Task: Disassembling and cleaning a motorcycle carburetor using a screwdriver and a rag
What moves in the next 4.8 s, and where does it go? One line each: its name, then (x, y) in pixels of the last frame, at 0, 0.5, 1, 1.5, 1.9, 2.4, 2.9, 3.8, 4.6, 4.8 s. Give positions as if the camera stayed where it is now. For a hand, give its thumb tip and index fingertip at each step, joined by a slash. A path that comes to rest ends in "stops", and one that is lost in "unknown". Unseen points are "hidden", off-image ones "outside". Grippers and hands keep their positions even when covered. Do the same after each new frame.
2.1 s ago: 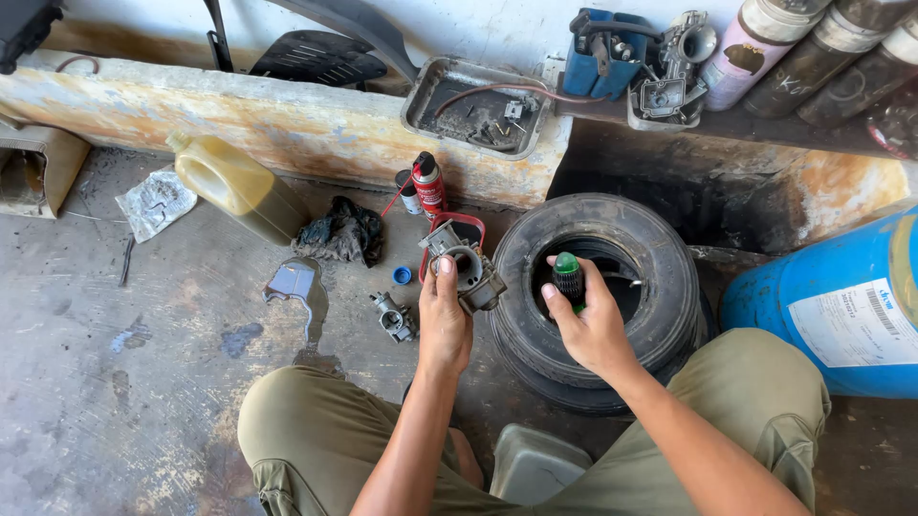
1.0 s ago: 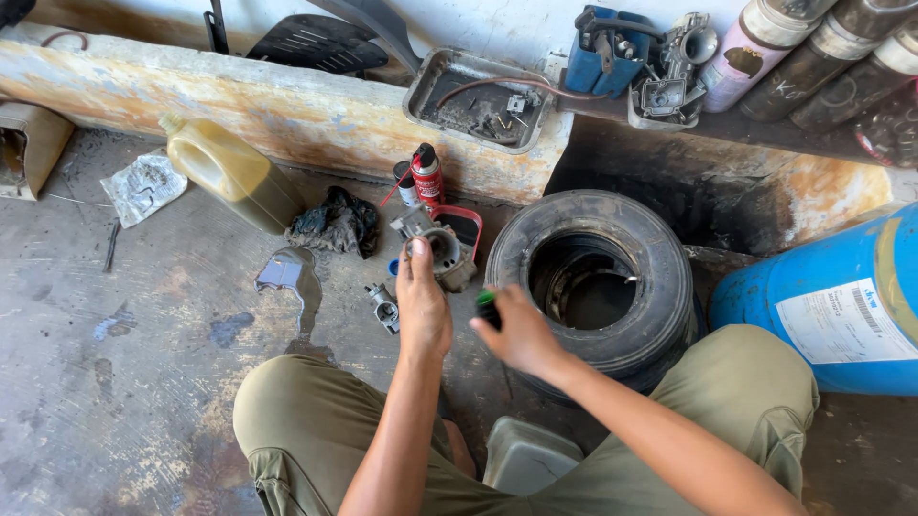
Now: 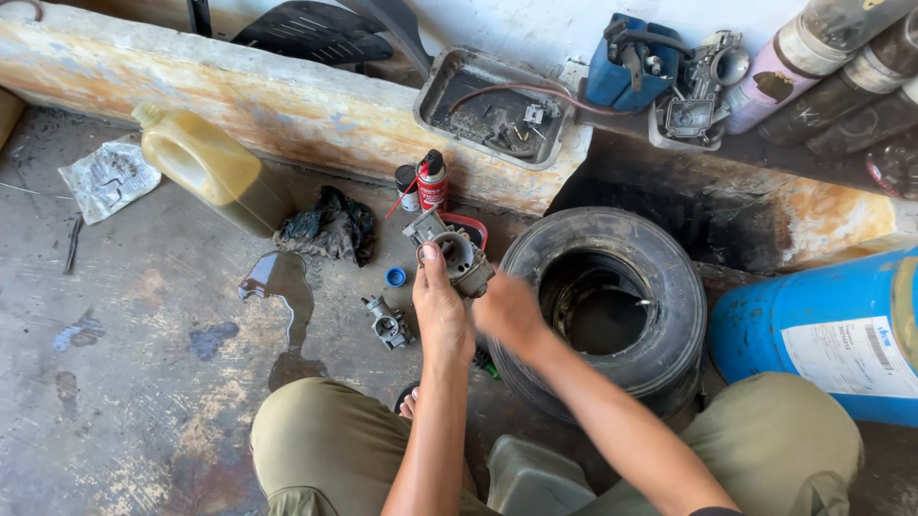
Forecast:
grey metal carburetor body: (453, 254) (464, 254) (466, 252) (504, 259) (512, 268) (517, 268) (527, 271) (550, 285) (542, 267) (530, 264)
silver throttle slide: (534, 113) (527, 107) (553, 64) (623, 145) (629, 205) (649, 208) (655, 198) (584, 266) hidden hidden
left hand: (430, 252)/(442, 241) (438, 251)/(473, 245) (440, 248)/(472, 239) (472, 257)/(511, 234) (480, 269)/(510, 238) (494, 269)/(517, 242) (532, 283)/(523, 243) (581, 334)/(551, 234) (510, 270)/(545, 252) (505, 264)/(530, 258)
right hand: (481, 290)/(471, 284) (524, 120)/(531, 94) (544, 76)/(558, 56) (616, 176)/(648, 138) (640, 222)/(658, 202) (627, 221)/(656, 209) (630, 219)/(664, 186) (595, 271)/(599, 263) (640, 206)/(616, 203) (642, 184)/(623, 195)

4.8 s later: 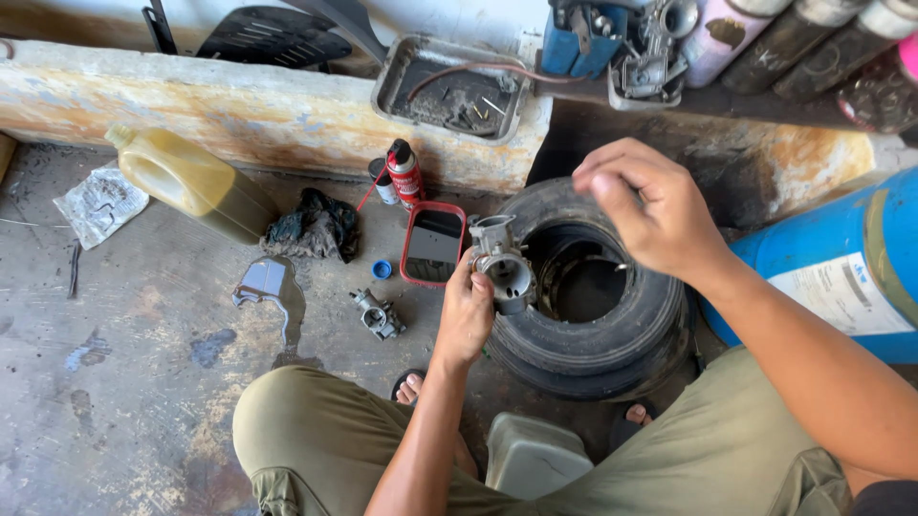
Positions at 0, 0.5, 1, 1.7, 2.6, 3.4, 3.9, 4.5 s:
grey metal carburetor body: (502, 267) (477, 264) (481, 269) (496, 277) (504, 279) (501, 277) (500, 281) (464, 271)
grey carburetor top cap: hidden (527, 87) (547, 77) (512, 224) (508, 240) (501, 242) (497, 252) (448, 242)
left hand: (474, 270)/(504, 259) (471, 265)/(460, 248) (468, 270)/(478, 257) (488, 296)/(489, 242) (497, 284)/(475, 216) (492, 273)/(489, 218) (507, 294)/(483, 235) (453, 265)/(432, 236)
right hand: (593, 179)/(578, 191) (538, 96)/(542, 93) (551, 81)/(550, 80) (539, 233)/(538, 216) (536, 247)/(533, 238) (534, 242)/(520, 230) (518, 245)/(505, 238) (498, 103)/(492, 97)

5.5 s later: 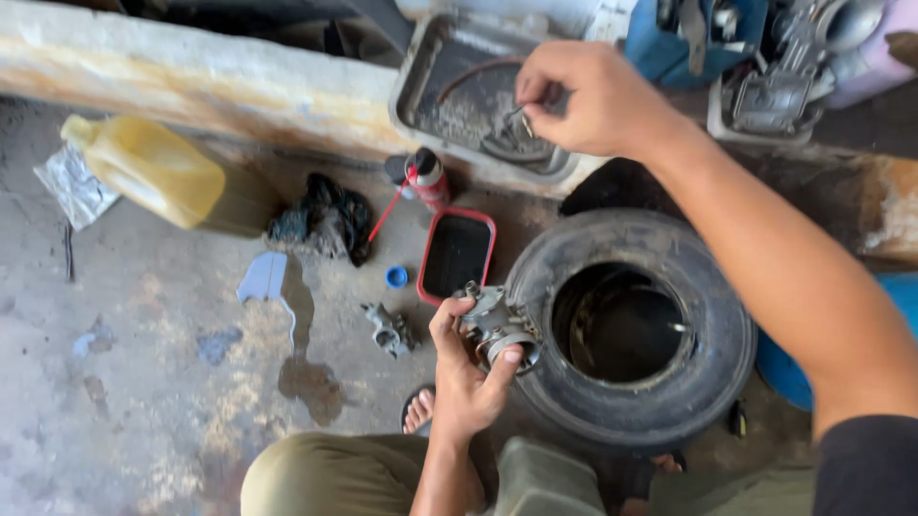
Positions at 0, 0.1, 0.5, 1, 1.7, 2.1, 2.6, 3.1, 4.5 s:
grey metal carburetor body: (502, 335) (515, 345) (574, 415) (593, 476) (603, 482) (613, 478) (616, 481) (611, 483) (589, 454)
grey carburetor top cap: (485, 305) (494, 317) (562, 381) (587, 440) (594, 436) (614, 443) (615, 450) (614, 456) (598, 432)
small metal screw: (525, 122) (549, 151) (619, 386) outside (676, 508) outside (626, 500) hidden hidden
left hand: (514, 353)/(467, 305) (539, 370)/(483, 323) (606, 447)/(555, 398) (628, 503)/(591, 470) outside/(555, 399) outside/(591, 419) outside/(594, 412) outside/(595, 407) (617, 507)/(589, 384)
right hand: (533, 109)/(531, 100) (567, 149)/(584, 144) (645, 377)/(638, 383) outside (701, 492)/(683, 502) outside (647, 490)/(640, 506) (644, 475)/(637, 484) (628, 455)/(608, 444)

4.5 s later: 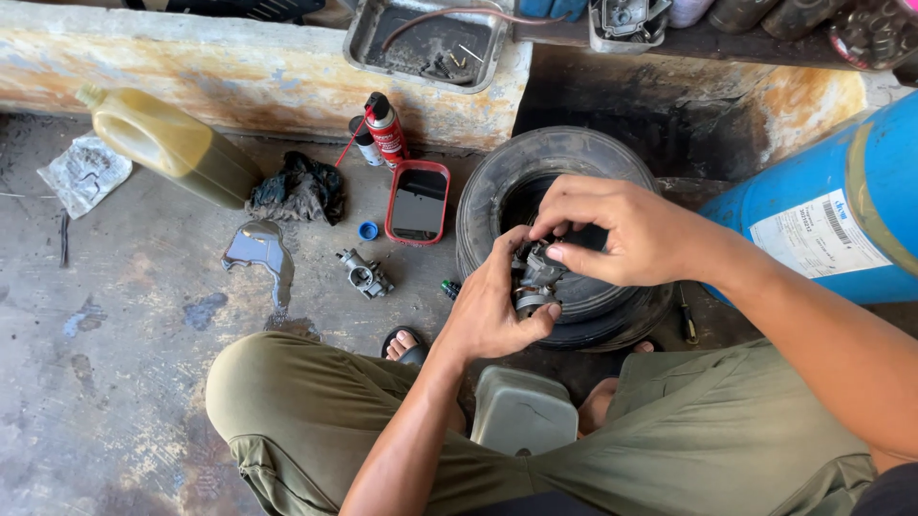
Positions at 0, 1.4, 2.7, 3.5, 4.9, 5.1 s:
grey metal carburetor body: (535, 282) (413, 270) (547, 306) stops
green and black screwdriver: (450, 290) hidden (712, 158) (679, 159) (583, 141) (594, 160)
grey carburetor top cap: (541, 264) (390, 238) (549, 281) stops
left hand: (557, 316)/(533, 231) (386, 253)/(379, 224) (549, 294)/(543, 265) (548, 296)/(548, 264) stops
right hand: (556, 252)/(540, 244) (447, 335)/(453, 318) (716, 156)/(722, 87) (685, 156)/(674, 81) (564, 203)/(548, 198) (561, 215)/(553, 214)

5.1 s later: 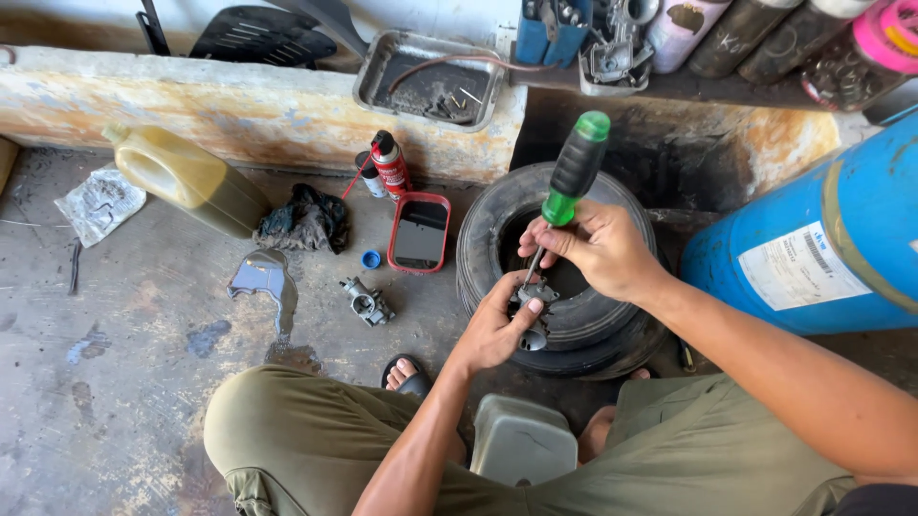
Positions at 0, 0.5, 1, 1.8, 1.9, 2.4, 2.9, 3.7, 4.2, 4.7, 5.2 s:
green and black screwdriver: (569, 182) (572, 201) (575, 187) (570, 191) (574, 187) (570, 188) (559, 191) (563, 192) (568, 189) (577, 189) (577, 186)
right hand: (542, 232)/(536, 231) (539, 248)/(535, 238) (537, 243)/(532, 235) (536, 247)/(533, 239) (540, 240)/(529, 234) (542, 239)/(520, 233) (532, 241)/(518, 240) (546, 234)/(530, 209) (550, 231)/(535, 203) stops

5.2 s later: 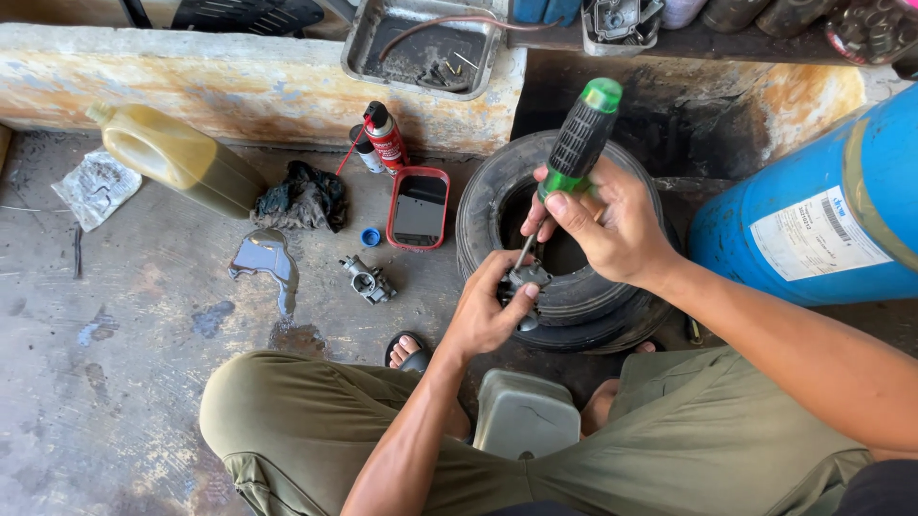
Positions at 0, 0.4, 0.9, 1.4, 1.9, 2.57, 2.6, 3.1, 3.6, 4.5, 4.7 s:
grey metal carburetor body: (524, 298) (520, 293) (481, 252) (482, 239) (483, 231) (487, 235) (487, 235) (489, 237) stops
green and black screwdriver: (575, 152) (586, 108) (507, 214) (505, 214) (508, 208) (504, 216) (504, 216) (504, 219) (508, 220) (562, 191) (549, 218)
grey carburetor top cap: (528, 277) (526, 266) (469, 227) (467, 220) (470, 214) (468, 217) (468, 217) (467, 218) (468, 217) (464, 212) (460, 211)
left hand: (535, 289)/(531, 261) (502, 267)/(524, 248) (441, 229)/(457, 205) (476, 244)/(442, 224) (481, 244)/(474, 247) (477, 245)/(475, 252) (475, 244)/(474, 251) (475, 246)/(477, 253) (474, 250)/(475, 257) (464, 247)/(460, 254) (461, 247)/(457, 253)
right hand: (555, 199)/(538, 174) (566, 158)/(542, 137) (488, 271)/(510, 235) (492, 270)/(518, 228) (488, 262)/(516, 227) (489, 263)/(515, 228) (489, 263)/(515, 228) (493, 268)/(515, 227) (492, 271)/(515, 229) (550, 219)/(551, 195) (517, 239)/(523, 228)

